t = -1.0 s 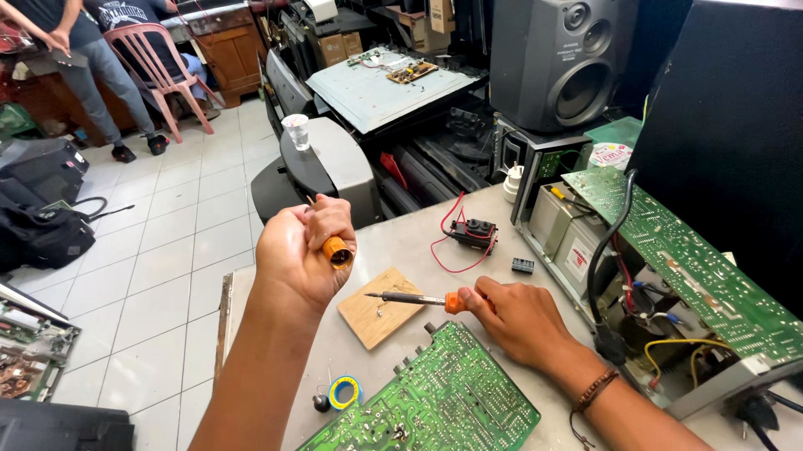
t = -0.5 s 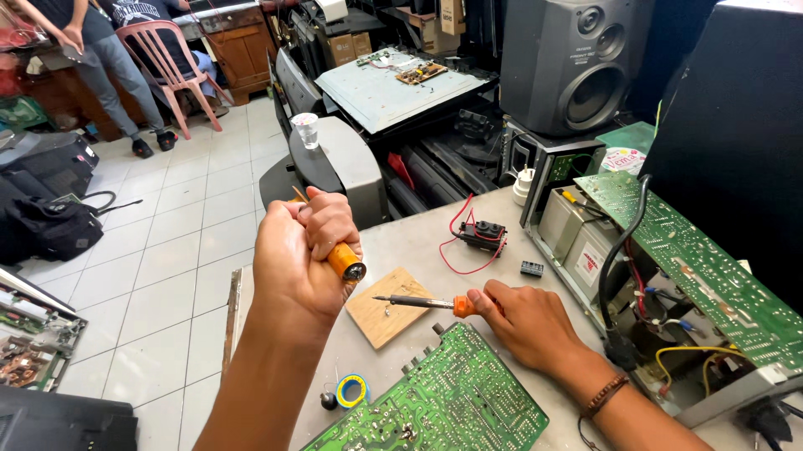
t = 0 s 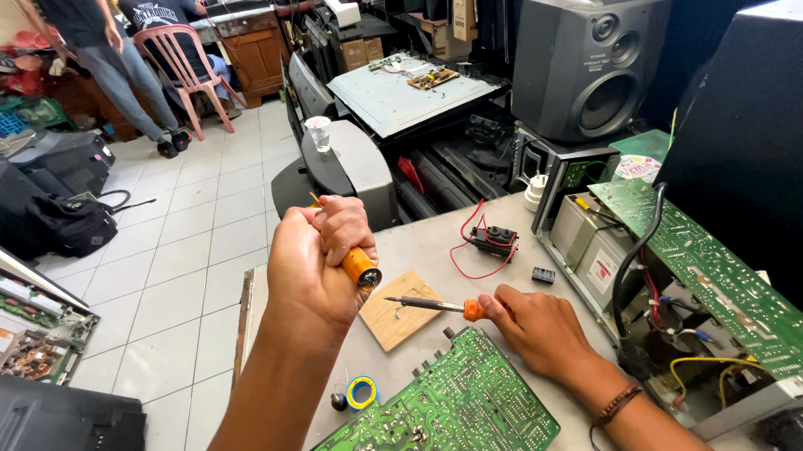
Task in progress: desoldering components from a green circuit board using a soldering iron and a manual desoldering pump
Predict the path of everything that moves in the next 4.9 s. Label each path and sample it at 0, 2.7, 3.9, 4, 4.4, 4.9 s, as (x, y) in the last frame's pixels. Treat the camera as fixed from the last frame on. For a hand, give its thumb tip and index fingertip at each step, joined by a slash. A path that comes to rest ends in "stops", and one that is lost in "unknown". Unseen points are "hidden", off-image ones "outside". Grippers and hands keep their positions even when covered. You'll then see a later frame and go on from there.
orange desoldering pump: (349, 251) (299, 290) (320, 323) (319, 323) (307, 322) (247, 324)
thin metal pin: hidden hidden (367, 433) (366, 434) (368, 439) (398, 411)
left hand: (325, 215)/(321, 206) (241, 231)/(247, 230) (263, 252)/(264, 257) (264, 252)/(264, 257) (247, 253)/(250, 261) (181, 271)/(203, 280)
right hand: (485, 301)/(506, 318) outside (367, 432)/(366, 444) (366, 435)/(366, 445) (371, 442)/(368, 449) (406, 416)/(403, 411)

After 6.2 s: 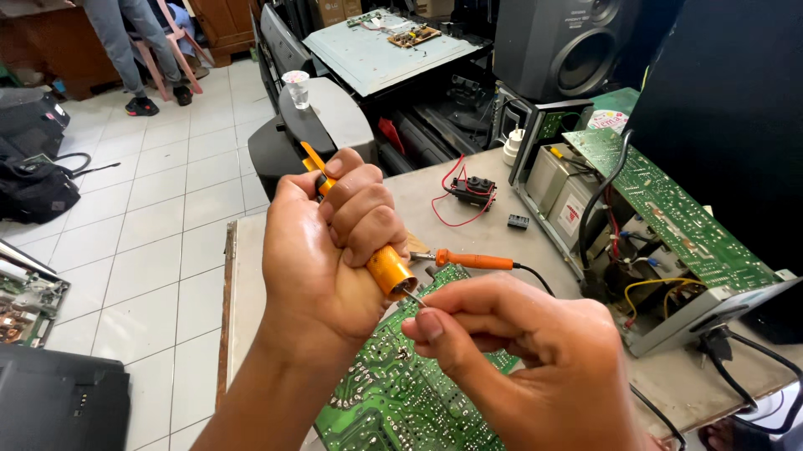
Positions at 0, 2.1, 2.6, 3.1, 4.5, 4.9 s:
orange desoldering pump: (361, 228) (551, 419) outside outside outside outside
thin metal pin: (415, 298) hidden (585, 349) (567, 417) outside outside
right hand: (422, 319)/(425, 318) (556, 334)/(544, 377) (588, 351)/(577, 388) (562, 425)/outside outside outside

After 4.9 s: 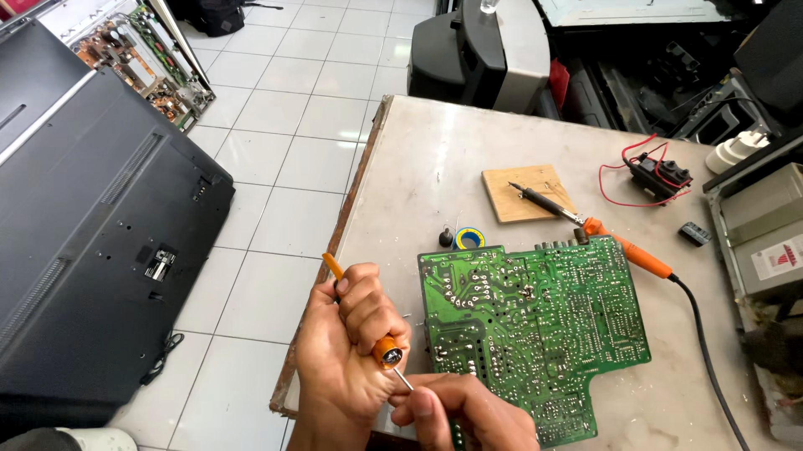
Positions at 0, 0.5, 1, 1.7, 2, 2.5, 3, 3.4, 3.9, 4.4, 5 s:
orange desoldering pump: (365, 316) (353, 322) (352, 313) (404, 298) (398, 295) (398, 295) (393, 203) (443, 114) (446, 132) (419, 118) (435, 123)
orange-handled soldering iron: (593, 228) (593, 228) (593, 228) (593, 228) (593, 228) (593, 228) (593, 228) (593, 228) (593, 226) (607, 219) (623, 217)
thin metal pin: (403, 378) (409, 382) (413, 362) (628, 335) (633, 337) (630, 346) (639, 350) (645, 352) (653, 355) stops
left hand: (340, 284)/(340, 299) (320, 291)/(330, 310) (327, 288)/(331, 303) (389, 254)/(375, 270) (385, 251)/(372, 263) (384, 254)/(372, 263) (374, 173)/(380, 190) (406, 91)/(442, 105) (424, 107)/(444, 121) (397, 93)/(420, 108) (421, 103)/(431, 105)
right hand: (420, 388)/(403, 414) (420, 387)/(410, 401) (431, 365)/(419, 355) (653, 336)/(633, 360) (654, 340)/(636, 361) (658, 340)/(630, 376) (668, 370)/(667, 377) (656, 363)/(661, 366) (633, 271)/(629, 251) (627, 254)/(630, 254) (620, 245)/(622, 226)

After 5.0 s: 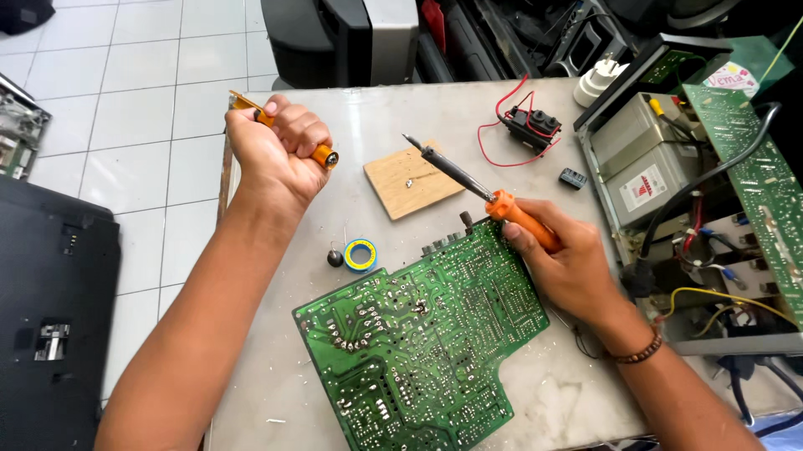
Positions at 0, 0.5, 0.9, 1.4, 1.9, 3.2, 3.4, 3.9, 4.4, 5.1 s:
orange desoldering pump: (286, 130) (310, 138) (318, 138) (315, 131) (306, 135) (306, 172) (306, 174) (309, 160) (273, 133) (229, 71)
orange-handled soldering iron: (501, 204) (485, 221) (487, 222) (490, 224) (501, 222) (494, 203) stops
thin metal pin: (561, 319) (561, 319) (561, 319) (561, 319) (561, 319) (561, 319) (561, 319) (561, 319) (535, 296) (399, 176)
left hand: (261, 108)/(271, 111) (283, 116)/(295, 116) (291, 116)/(305, 116) (288, 105)/(305, 112) (278, 112)/(291, 115) (284, 135)/(278, 140) (285, 136)/(282, 142) (287, 117)/(292, 131) (196, 47)/(248, 60) outside/(111, 0)
right hand: (507, 227)/(505, 205) (493, 230)/(490, 215) (496, 233)/(493, 215) (503, 241)/(517, 224) (513, 233)/(522, 222) (514, 217)/(510, 204) (519, 217)/(514, 202) (572, 316)/(565, 301) (561, 307)/(567, 306) (415, 206)/(429, 216)

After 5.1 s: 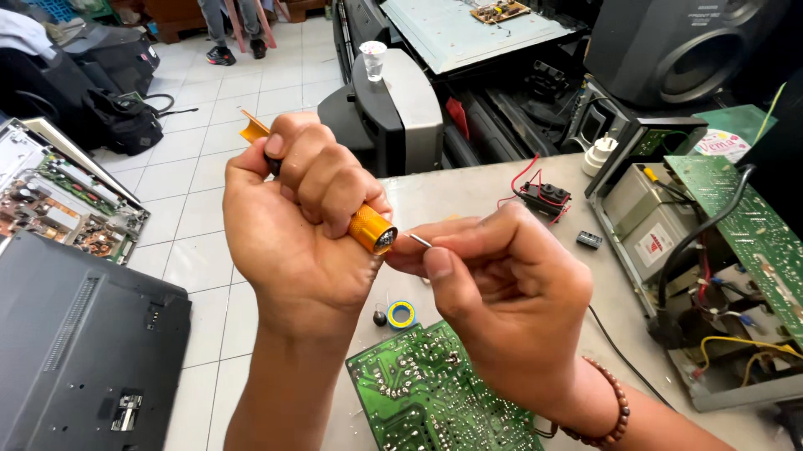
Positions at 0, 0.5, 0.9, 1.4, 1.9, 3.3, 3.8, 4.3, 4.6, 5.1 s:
orange desoldering pump: (324, 188) (332, 186) (324, 189) (289, 180) (295, 171) (718, 357) (768, 430) outside outside outside
thin metal pin: (419, 239) (413, 241) (419, 250) hidden hidden outside hidden hidden hidden hidden
left hand: (272, 145)/(273, 162) (281, 148)/(285, 165) (279, 153)/(288, 170) (248, 157)/(287, 181) (235, 150)/(298, 170) outside outside outside outside outside
right hand: (429, 255)/(439, 263) (419, 265)/(428, 264) (430, 270)/(437, 256) (433, 242)/(441, 258) (437, 237)/(437, 252) (724, 362)/(705, 355) outside outside outside outside

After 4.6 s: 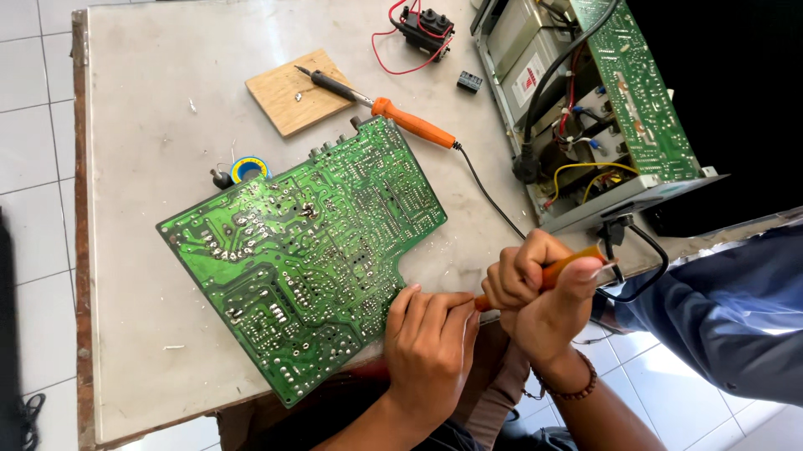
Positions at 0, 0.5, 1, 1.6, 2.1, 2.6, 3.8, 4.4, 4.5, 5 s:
orange desoldering pump: (542, 278) (531, 278) (540, 210) (499, 220) (544, 219) (531, 217) (619, 288) (580, 268) (549, 261) (554, 279)
thin metal pin: hidden hidden hidden hidden hidden (480, 313) (456, 334) hidden hidden hidden
left hand: (478, 307)/(476, 304) (469, 299)/(471, 306) (478, 302)/(473, 280) (458, 312)/(463, 305) (451, 316)/(440, 284) (478, 324)/(457, 307) (442, 331)/(451, 358) (465, 303)/(474, 294) (465, 295)/(466, 302) (490, 300)/(484, 302)
right hand: (591, 270)/(533, 287) (568, 269)/(523, 286) (568, 182)/(536, 196) (490, 179)/(504, 189) (635, 150)/(569, 227) (547, 175)/(537, 156) (685, 278)/(665, 280) (606, 258)/(579, 268) (555, 256)/(549, 258) (567, 279)/(557, 277)

